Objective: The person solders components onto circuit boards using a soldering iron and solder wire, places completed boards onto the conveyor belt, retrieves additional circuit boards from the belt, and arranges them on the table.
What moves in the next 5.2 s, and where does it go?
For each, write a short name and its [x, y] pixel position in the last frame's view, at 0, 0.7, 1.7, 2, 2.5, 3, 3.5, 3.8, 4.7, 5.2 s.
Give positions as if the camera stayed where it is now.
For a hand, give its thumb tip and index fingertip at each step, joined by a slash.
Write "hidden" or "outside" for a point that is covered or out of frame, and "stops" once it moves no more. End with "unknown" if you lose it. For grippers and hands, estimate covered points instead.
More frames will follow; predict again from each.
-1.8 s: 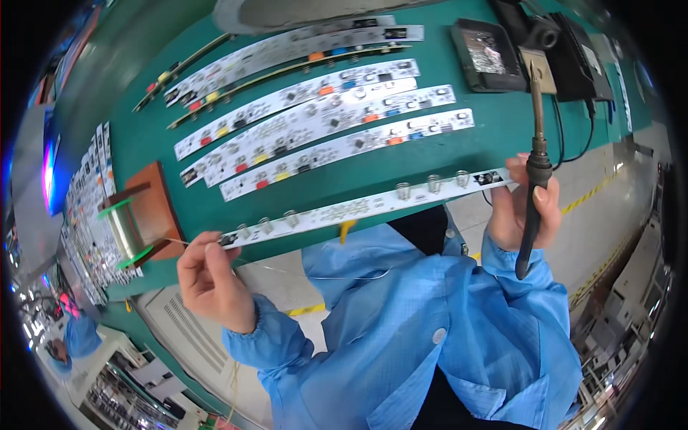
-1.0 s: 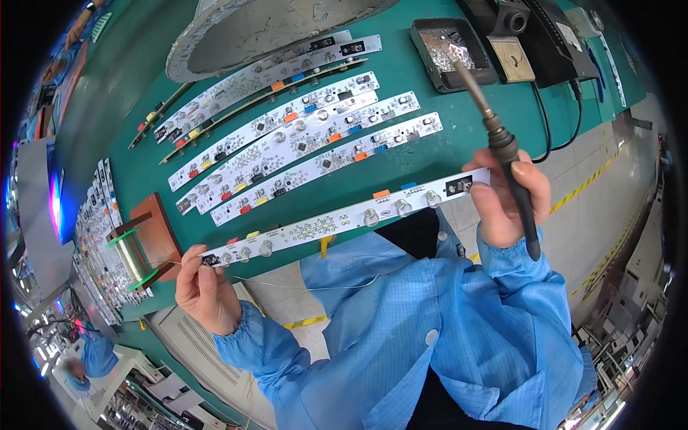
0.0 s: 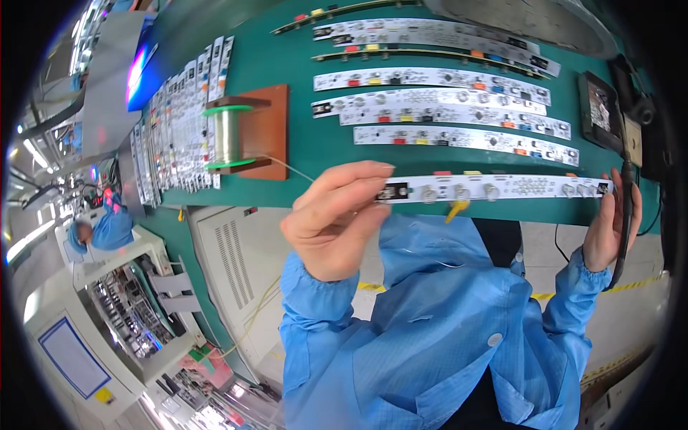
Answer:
soldering iron: [628, 183] [621, 193] [591, 162] [589, 175] [590, 176] [600, 179] [605, 180] [601, 180] [602, 182] [516, 200]
long white circuit board: [505, 187] [397, 227] outside outside outside outside outside hidden hidden hidden
long white circuit board: [473, 139] [473, 139] [465, 143] [450, 165] [463, 180] [461, 181] [461, 181] [467, 180] [478, 183] [484, 184]
thin solder wire: [301, 174] [301, 174] [301, 174] [301, 174] [301, 174] [365, 225] [340, 217] [374, 206] [381, 234] [381, 234]
left hand: [379, 210]/[378, 181] [200, 222]/[216, 213] [333, 123]/[322, 136] [358, 156]/[350, 169] [358, 151]/[347, 163] [444, 266]/[446, 260] [444, 283]/[447, 275] [448, 258]/[457, 245] [367, 165]/[364, 162] [369, 165]/[366, 163]
right hand: [611, 199]/[630, 182] [612, 235]/[626, 199] [569, 180]/[592, 154] [567, 196]/[591, 171] [562, 199]/[587, 176] [578, 205]/[602, 182] [581, 204]/[607, 184] [574, 203]/[602, 182] [580, 202]/[603, 184] [528, 231]/[526, 206]

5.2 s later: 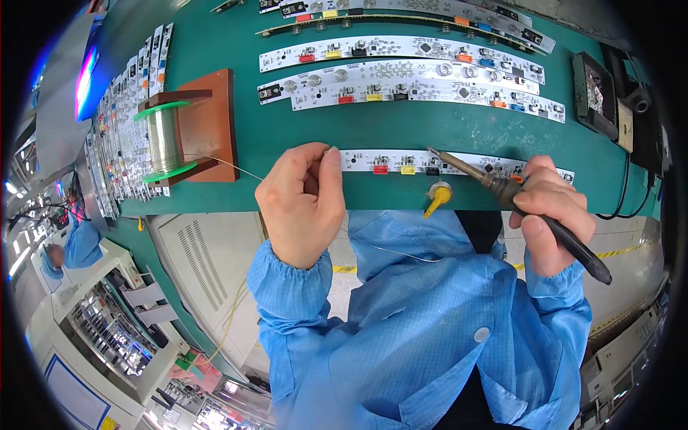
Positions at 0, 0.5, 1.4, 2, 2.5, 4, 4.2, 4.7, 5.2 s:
soldering iron: [510, 193] [508, 193] [588, 183] [483, 266] [491, 266] [601, 183] [598, 178] [602, 167] [597, 169]
long white circuit board: [460, 163] [458, 163] [455, 163] [458, 173] hidden [473, 168] [471, 168] [474, 181] [184, 58]
right hand: [524, 229]/[522, 201] [527, 225]/[524, 199] [568, 208]/[589, 190] [484, 289]/[486, 275] [493, 286]/[493, 276] [559, 197]/[604, 193] [557, 200]/[601, 189] [581, 193]/[607, 173] [579, 201]/[602, 172]

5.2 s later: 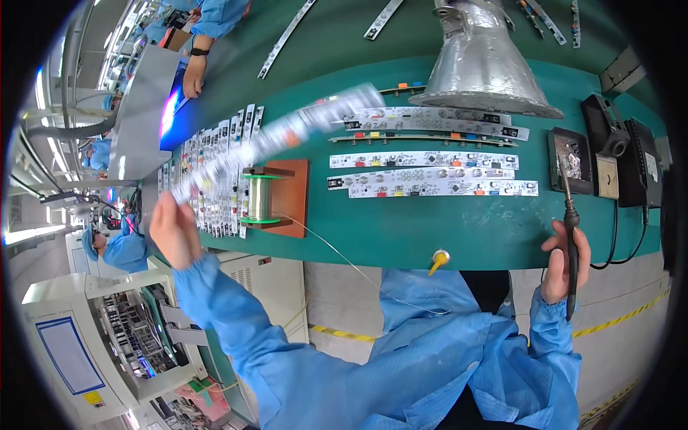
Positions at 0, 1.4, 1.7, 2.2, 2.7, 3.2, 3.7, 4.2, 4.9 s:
soldering iron: [571, 224] [563, 222] [563, 224] [567, 222] [564, 241] [556, 236] [558, 231] [580, 231] [567, 220]
long white circuit board: [274, 140] [291, 47] [291, 47] [291, 47] [291, 47] [291, 47] [291, 47] [291, 47] hidden
long white circuit board: [443, 188] [444, 219] [445, 228] stops
thin solder wire: [353, 266] [353, 266] [353, 266] [351, 270] [424, 242] [417, 244] [411, 245] [401, 251] [375, 279]
left hand: [167, 193]/[176, 189] [354, 216]/[347, 220] [386, 265]/[385, 261] [428, 328]/[423, 325] [488, 255]/[494, 248] [488, 247]/[488, 246] [490, 247]/[491, 246] [490, 265]/[492, 261] [354, 216]/[352, 207]
right hand: [556, 254]/[577, 225] [537, 247]/[558, 219] [539, 251]/[560, 224] [557, 259]/[572, 224] [576, 250]/[576, 236] [566, 243]/[564, 232] [571, 235]/[564, 225] [597, 237]/[590, 222] [554, 242]/[567, 221]

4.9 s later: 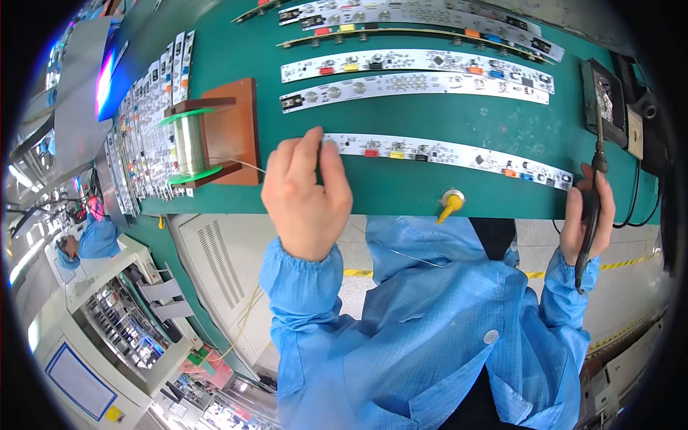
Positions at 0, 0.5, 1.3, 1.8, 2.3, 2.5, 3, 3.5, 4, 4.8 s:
soldering iron: [599, 170] [594, 166] [496, 258] [497, 256] [498, 256] [498, 256] [616, 221] [605, 222] [495, 237] [509, 240]
long white circuit board: [451, 154] [466, 160] [470, 174] stops
left hand: [323, 146]/[320, 134] [345, 160]/[340, 151] [355, 176]/[347, 168] [356, 177]/[348, 169] [357, 178]/[348, 170] [357, 179]/[348, 171] [357, 173]/[350, 166] stops
right hand: [580, 191]/[600, 172] [576, 188]/[594, 168] [491, 279]/[496, 267] [491, 286]/[498, 267] [494, 280]/[498, 266] [494, 280]/[499, 266] [606, 246]/[618, 220] [593, 261]/[598, 228] [495, 266]/[503, 245] [510, 272]/[517, 251]

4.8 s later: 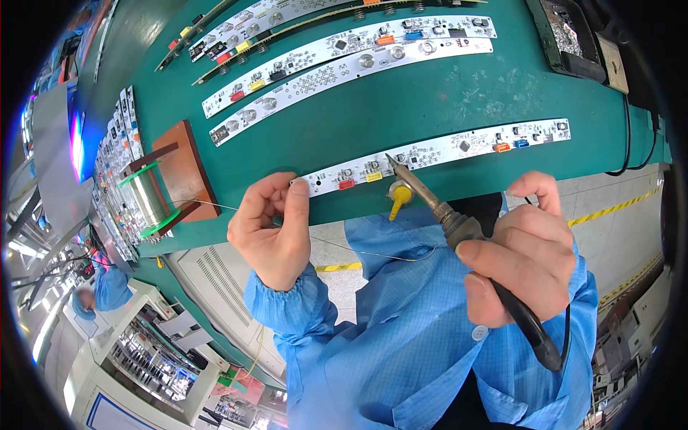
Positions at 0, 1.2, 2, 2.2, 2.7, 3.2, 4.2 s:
soldering iron: [463, 233] [448, 228] [603, 114] [604, 116] [612, 160] [605, 136] [589, 127]
long white circuit board: [432, 152] [423, 155] [400, 166] [400, 166] [467, 162] [447, 155] [91, 72]
left hand: [298, 184]/[290, 179] [302, 185]/[292, 182] [306, 182]/[298, 179] [307, 183]/[298, 178] [273, 197]/[262, 190] [273, 202]/[263, 186] [61, 211]/[65, 197]
right hand: [468, 273]/[476, 244] [454, 268]/[449, 243] [605, 140]/[610, 102] [595, 136]/[606, 101] [568, 161]/[616, 171] [560, 155]/[606, 141] [570, 167]/[596, 136]

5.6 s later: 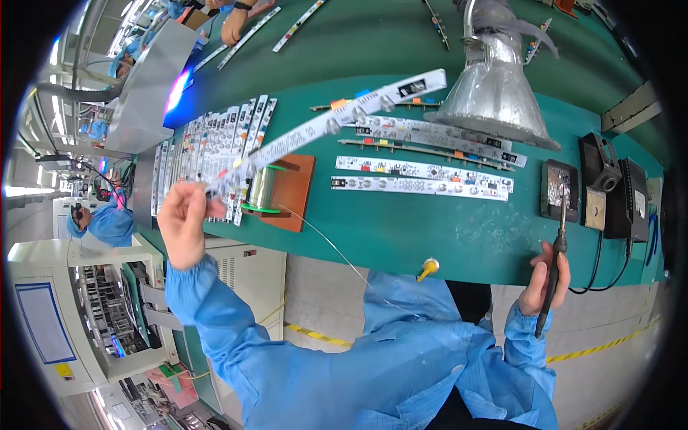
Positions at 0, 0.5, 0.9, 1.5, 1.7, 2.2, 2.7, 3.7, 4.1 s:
soldering iron: [559, 249] [571, 245] [568, 251] [568, 258] [560, 251] [541, 229] [543, 230] [616, 215] [613, 215]
long white circuit board: [320, 126] [429, 252] [443, 253] [444, 253] [442, 247] [437, 221] [427, 202] [432, 193] [432, 193]
left hand: [199, 190]/[204, 187] [297, 235]/[300, 237] [324, 244]/[324, 232] [323, 243]/[321, 227] [331, 240]/[334, 230] [347, 214]/[351, 209] [347, 208]/[347, 198] [401, 218]/[397, 202] [396, 234]/[389, 219]
right hand: [542, 268]/[561, 252] [538, 278]/[575, 258] [540, 275]/[572, 260] [531, 277]/[570, 269] [529, 274]/[562, 261] [521, 245]/[540, 222] [520, 240]/[545, 217] [618, 207]/[615, 193] [603, 219]/[598, 203]

